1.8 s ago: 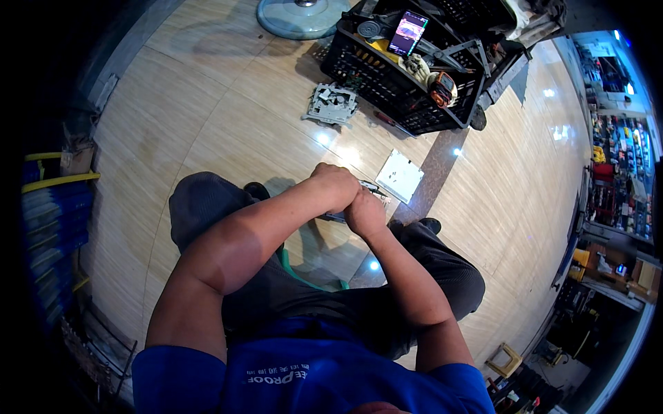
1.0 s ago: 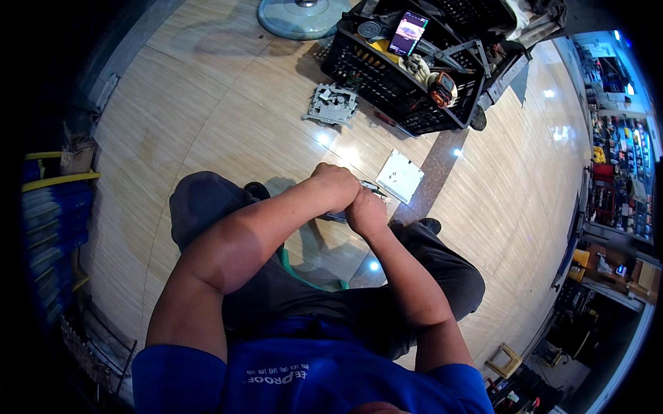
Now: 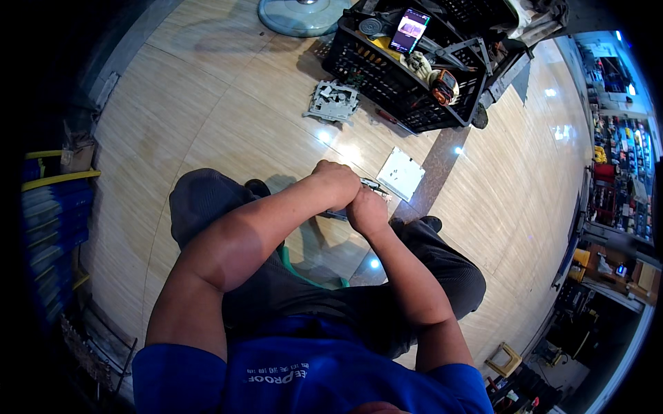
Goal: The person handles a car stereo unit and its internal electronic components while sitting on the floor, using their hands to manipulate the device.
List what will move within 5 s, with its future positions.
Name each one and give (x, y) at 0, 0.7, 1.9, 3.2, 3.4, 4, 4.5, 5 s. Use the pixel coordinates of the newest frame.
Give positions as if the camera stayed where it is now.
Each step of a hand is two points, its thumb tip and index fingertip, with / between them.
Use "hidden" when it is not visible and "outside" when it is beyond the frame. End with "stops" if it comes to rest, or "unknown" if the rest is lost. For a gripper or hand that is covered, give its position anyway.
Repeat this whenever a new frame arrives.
green-handled screwdriver: hidden hidden hidden (372, 186) (368, 189) (373, 188) (383, 211) (382, 213)
left hand: (340, 193)/(346, 190) (342, 193)/(343, 189) (337, 187)/(344, 181) (321, 130)/(325, 120) (325, 130)/(328, 125) (370, 155)/(370, 142) (350, 158)/(351, 139) (356, 175)/(358, 156)
right hand: (352, 198)/(354, 195) (351, 200)/(353, 198) (360, 196)/(358, 188) (381, 195)/(379, 192) (377, 197)/(375, 192) (381, 195)/(381, 190) (393, 215)/(391, 212) (386, 221)/(387, 218)

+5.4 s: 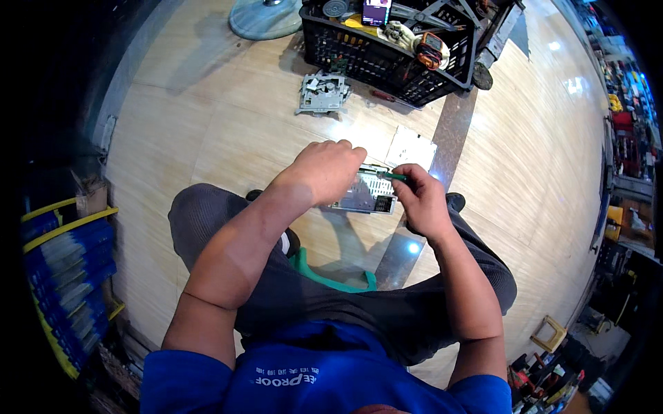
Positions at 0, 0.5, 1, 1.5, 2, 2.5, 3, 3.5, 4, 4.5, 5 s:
green-handled screwdriver: (390, 175) (390, 160) (363, 171) (297, 173) (312, 177) (315, 178) (308, 174) stops
left hand: (351, 177)/(352, 162) (356, 161)/(349, 159) (362, 154)/(360, 144) (459, 184)/(461, 168) (448, 173)/(443, 158) (445, 174)/(441, 161) (444, 176)/(440, 162) (444, 177)/(437, 164) (437, 180)/(434, 164) (433, 185)/(428, 169) (435, 185)/(428, 170)
right hand: (394, 184)/(394, 175) (393, 164)/(392, 158) (365, 182)/(367, 174) (308, 181)/(293, 170) (322, 203)/(306, 169) (321, 205)/(308, 172) (318, 204)/(305, 168) (318, 207)/(304, 170) (313, 204)/(302, 169) stops

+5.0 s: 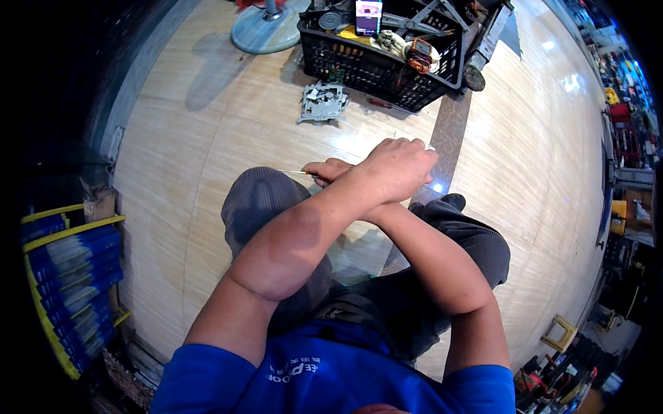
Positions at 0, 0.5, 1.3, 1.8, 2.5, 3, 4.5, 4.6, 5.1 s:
green-handled screwdriver: (307, 174) (307, 173) (309, 175) (303, 171) (306, 175) (304, 175) (390, 149) (411, 140) (406, 126)
right hand: (314, 201)/(303, 169) (315, 201)/(304, 170) (317, 197)/(308, 171) (318, 193)/(306, 169) (323, 186)/(304, 170) (319, 196)/(304, 171) (401, 167)/(394, 151) (420, 153)/(414, 138) (464, 129)/(466, 126)

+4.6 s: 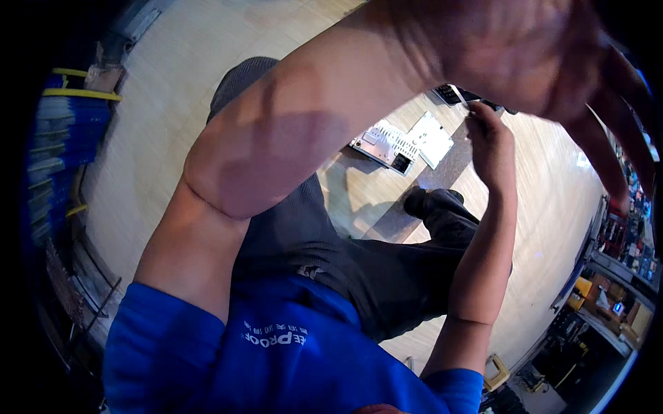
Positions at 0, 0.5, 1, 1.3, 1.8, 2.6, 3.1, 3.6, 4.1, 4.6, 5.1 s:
green-handled screwdriver: (465, 105) (462, 93) (459, 84) (446, 96) (464, 32) (476, 89) (519, 183) (507, 182) (494, 182) (421, 160) (413, 157)
right hand: (469, 118)/(468, 105) (507, 121)/(508, 121) (460, 97)/(458, 84) (443, 98)/(443, 98) (454, 36)/(453, 34) (470, 94)/(470, 94) (510, 189)/(508, 186) (501, 190)/(501, 187) (487, 188)/(487, 183) (424, 160)/(425, 160) (422, 152)/(423, 154)

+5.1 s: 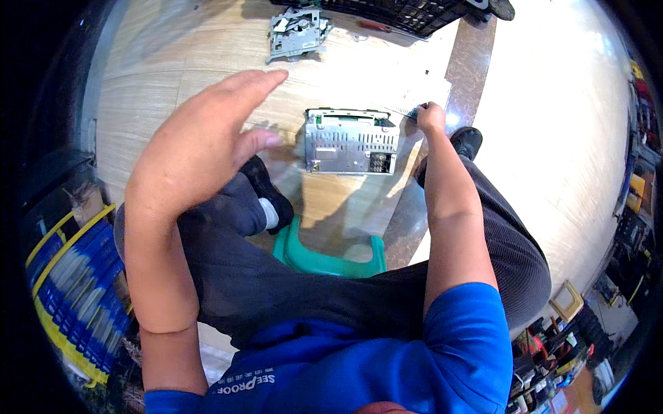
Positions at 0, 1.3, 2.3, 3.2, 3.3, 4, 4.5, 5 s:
green-handled screwdriver: (411, 116) (426, 97) (417, 144) (372, 154) (374, 152) (376, 152) (373, 149) hidden
left hand: (263, 138)/(285, 68) (306, 123)/(300, 82) (357, 135)/(365, 152) (337, 59)/(339, 65) (334, 58)/(336, 62) (309, 111)/(314, 92) (320, 135)/(319, 107) (336, 152)/(333, 117)
right hand: (419, 107)/(422, 108) (431, 76)/(431, 71) (369, 145)/(369, 125) (371, 153)/(376, 148) (372, 155)/(377, 150) stops

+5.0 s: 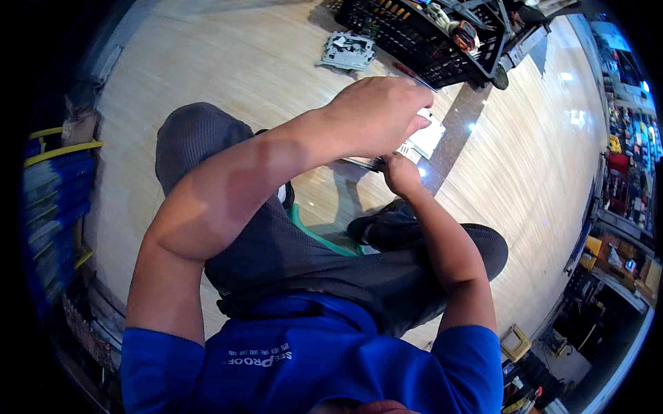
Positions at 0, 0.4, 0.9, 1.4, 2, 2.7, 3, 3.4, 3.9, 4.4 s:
left hand: (423, 121)/(421, 105) (415, 129)/(417, 112) (411, 136)/(414, 118) (407, 137)/(409, 121) (405, 139)/(407, 123) (403, 142)/(405, 128) stops

